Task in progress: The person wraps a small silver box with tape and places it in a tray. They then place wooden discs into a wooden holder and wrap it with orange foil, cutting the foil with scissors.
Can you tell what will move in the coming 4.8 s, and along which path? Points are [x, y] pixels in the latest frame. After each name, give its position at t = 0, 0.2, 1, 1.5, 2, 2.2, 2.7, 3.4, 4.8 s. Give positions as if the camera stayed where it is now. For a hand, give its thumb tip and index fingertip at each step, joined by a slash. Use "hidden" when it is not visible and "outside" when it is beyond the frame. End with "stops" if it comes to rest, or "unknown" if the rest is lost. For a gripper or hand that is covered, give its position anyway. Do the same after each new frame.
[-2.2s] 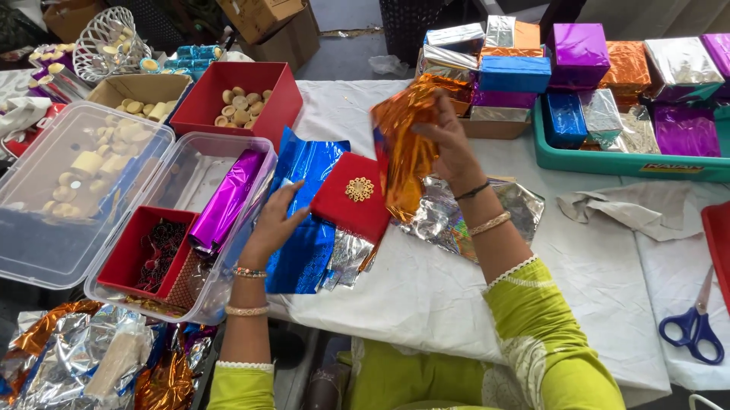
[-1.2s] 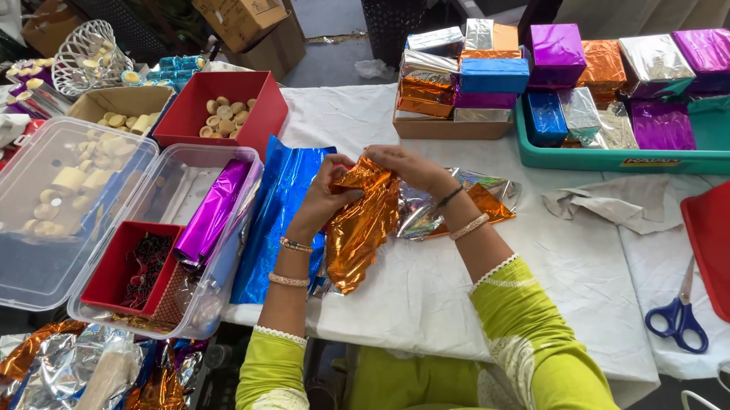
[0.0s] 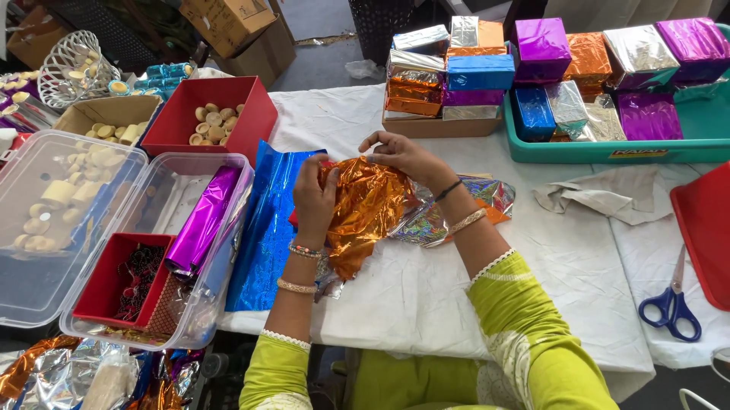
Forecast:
crinkled orange foil sheet with silver back: [364, 208] [370, 175] [380, 183] [355, 267] [298, 332] [262, 357] [282, 321] [273, 319] [277, 286]
holographic silver foil sheet: [451, 211] [451, 211] [451, 211] [426, 209] [362, 221] [301, 233] [290, 221] [290, 218] [344, 236]
red velvet box with gold ornament: [323, 214] [323, 214] [323, 214] [323, 214] [323, 214] [323, 214] [323, 214] [336, 205] [300, 200]
left hand: [341, 171]/[330, 162] [388, 195]/[365, 160] [347, 153]/[350, 154] [314, 232]/[327, 236] [286, 267]/[291, 238] [226, 289]/[209, 269] [307, 271]/[274, 225] [279, 262]/[275, 258] [302, 253]/[287, 230]
right hand: [369, 155]/[364, 151] [379, 137]/[378, 132] [421, 101]/[440, 117] [438, 192]/[432, 168] [358, 178]/[344, 152] [302, 189]/[301, 153] [311, 206]/[313, 172] [330, 233]/[328, 198] [301, 189]/[304, 170]

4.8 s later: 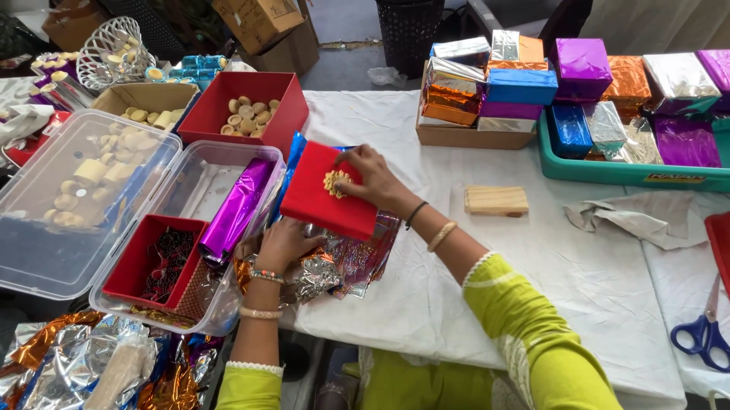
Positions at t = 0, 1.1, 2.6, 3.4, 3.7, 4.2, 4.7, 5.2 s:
crinkled orange foil sheet with silver back: [297, 274] [444, 206] [477, 210] [470, 222] [472, 222] [470, 228] [466, 227] [475, 226]
left hand: [324, 245]/[311, 221] [462, 150]/[445, 157] [492, 178]/[488, 156] [477, 166]/[481, 141] [475, 164]/[479, 143] [481, 162]/[480, 155] [463, 154]/[462, 144] [478, 178]/[466, 133]
right hand: [334, 181]/[339, 163] [471, 187]/[464, 160] [510, 183]/[513, 161] [506, 176]/[508, 171] [504, 184]/[502, 176] [498, 186]/[496, 181] [495, 187]/[494, 181] [511, 171]/[511, 154]

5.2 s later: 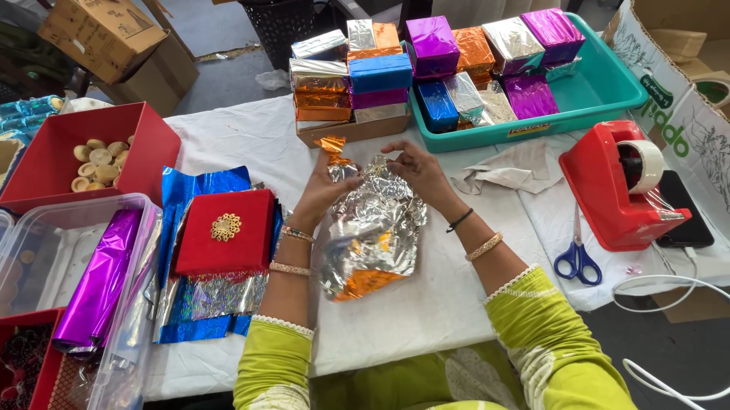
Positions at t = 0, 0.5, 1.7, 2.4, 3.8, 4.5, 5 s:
crinkled orange foil sheet with silver back: [372, 228] [364, 202] [385, 181] [390, 181] [392, 179] [388, 183] [392, 190]
left hand: [361, 181]/[339, 140] [337, 159]/[309, 133] [384, 182]/[379, 175] [386, 180]/[380, 175] [381, 185]/[372, 158] [326, 163]/[322, 150] [329, 166]/[326, 157]
right hand: [388, 167]/[384, 152] [394, 182]/[390, 162] [394, 173]/[393, 170] [392, 176]/[390, 174] [407, 153]/[406, 144] [430, 133]/[428, 128] [426, 148]/[435, 135]

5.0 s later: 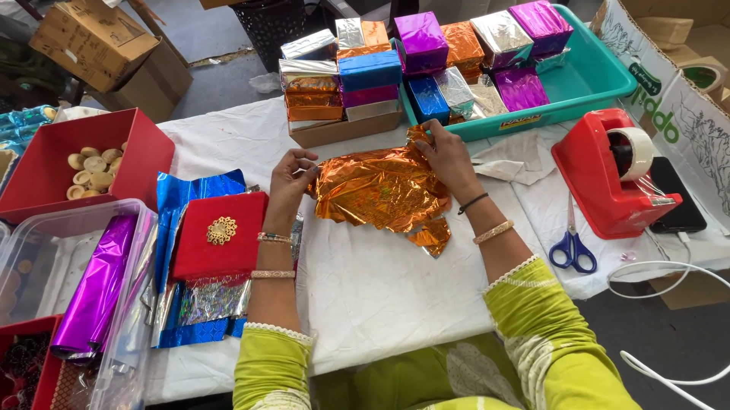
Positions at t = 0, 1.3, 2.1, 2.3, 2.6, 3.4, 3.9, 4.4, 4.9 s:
crinkled orange foil sheet with silver back: [382, 188] [390, 198] [389, 199] [388, 200] [388, 198] [398, 199] [394, 198] [373, 206] [374, 206]
left hand: [318, 167]/[315, 158] [332, 190]/[329, 161] [330, 189]/[331, 165] [327, 181]/[332, 164] [328, 194]/[326, 164] [336, 181]/[330, 162] [320, 178]/[314, 161] [319, 192]/[317, 176] [380, 207]/[382, 180]
right hand: [414, 144]/[423, 131] [360, 195]/[359, 156] [358, 194]/[358, 157] [359, 194]/[358, 157] [358, 194]/[358, 155] [339, 225]/[346, 196] [354, 209]/[357, 200] [354, 195]/[353, 191] [392, 152]/[392, 143]

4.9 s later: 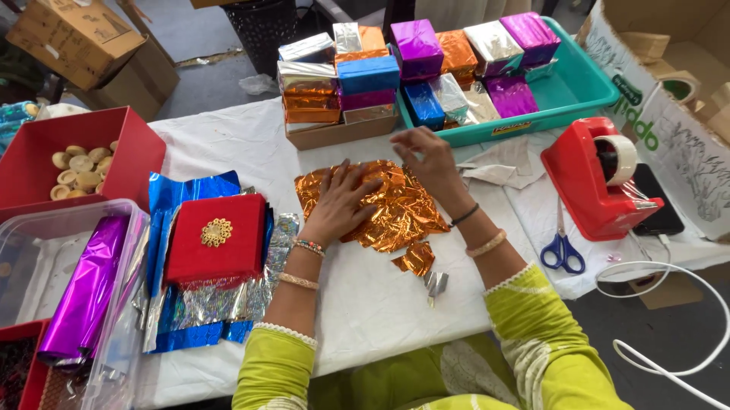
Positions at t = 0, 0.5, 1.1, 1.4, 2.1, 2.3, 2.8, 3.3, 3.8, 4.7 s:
crinkled orange foil sheet with silver back: [372, 206] [365, 209] [368, 230] [373, 238] [377, 245] stops
blue-handled scissors: [561, 239] [558, 237] [546, 236] [498, 262] [452, 290] [456, 284] [443, 272] [438, 265] [437, 259] [429, 252]
left hand: [377, 207]/[380, 180] [367, 194]/[362, 183] [383, 234]/[386, 211] [404, 249]/[393, 210] [420, 258]/[401, 210] stops
right hand: [391, 152]/[391, 143] [549, 237]/[551, 231] [542, 250]/[552, 225] [498, 274]/[499, 239] [452, 305]/[452, 288] [461, 289]/[453, 292] [443, 279]/[443, 279] [434, 273]/[438, 272] [431, 269]/[438, 267] [423, 262]/[433, 258]

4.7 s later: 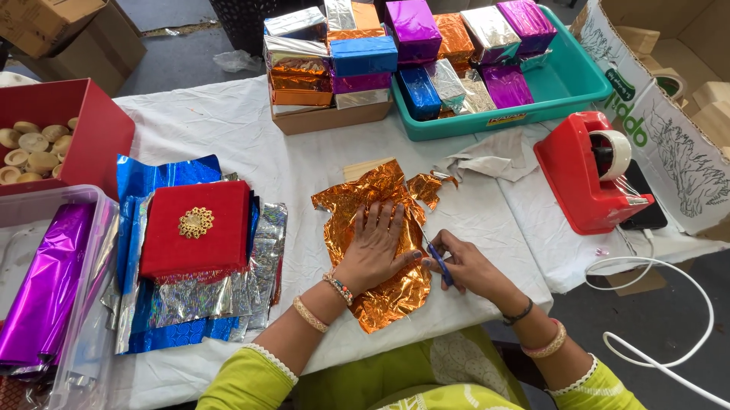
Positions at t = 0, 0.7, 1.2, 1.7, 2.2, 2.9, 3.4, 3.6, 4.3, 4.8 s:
blue-handled scissors: [431, 249] [429, 243] [430, 239] [430, 233] [430, 227] [429, 223] [430, 218] [429, 216] [425, 203] [421, 196]
right hand: [424, 260]/[432, 255] [418, 255]/[430, 248] [420, 251]/[432, 244] [419, 245]/[431, 238] [419, 240]/[428, 230] [416, 235]/[431, 226] [416, 230]/[432, 223] [417, 230]/[433, 222] [409, 217]/[414, 196] [403, 209]/[420, 196]

